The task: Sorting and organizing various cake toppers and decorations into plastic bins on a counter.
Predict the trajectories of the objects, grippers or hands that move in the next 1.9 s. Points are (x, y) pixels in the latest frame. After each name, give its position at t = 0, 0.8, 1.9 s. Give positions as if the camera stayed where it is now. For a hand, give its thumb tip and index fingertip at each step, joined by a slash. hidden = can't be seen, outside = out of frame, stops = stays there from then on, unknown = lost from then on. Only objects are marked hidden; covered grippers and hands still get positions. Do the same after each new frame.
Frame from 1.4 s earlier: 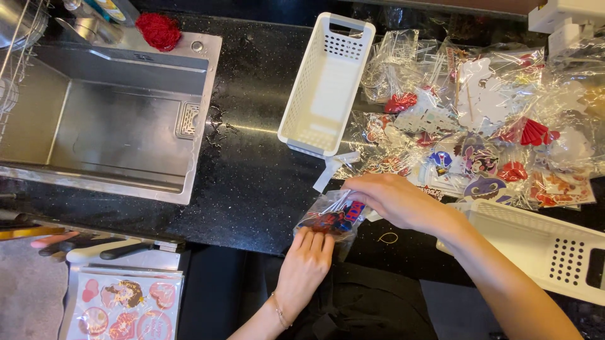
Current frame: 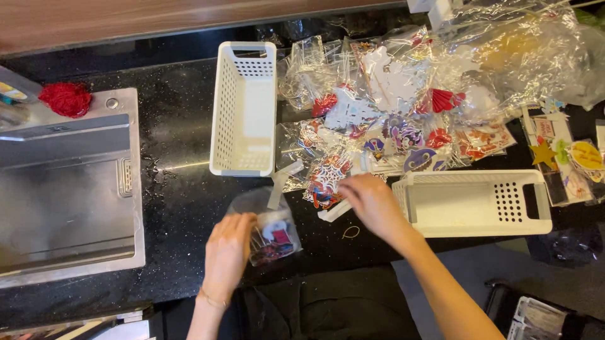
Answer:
clear plastic bag of superhero cake toppers: (267, 229) (482, 194) (460, 179)
left hand: (252, 229)/(256, 225) (345, 189)/(347, 182) (455, 198)/(434, 186)
right hand: (340, 195)/(338, 194) (500, 206)/(508, 199) (474, 189)/(480, 184)

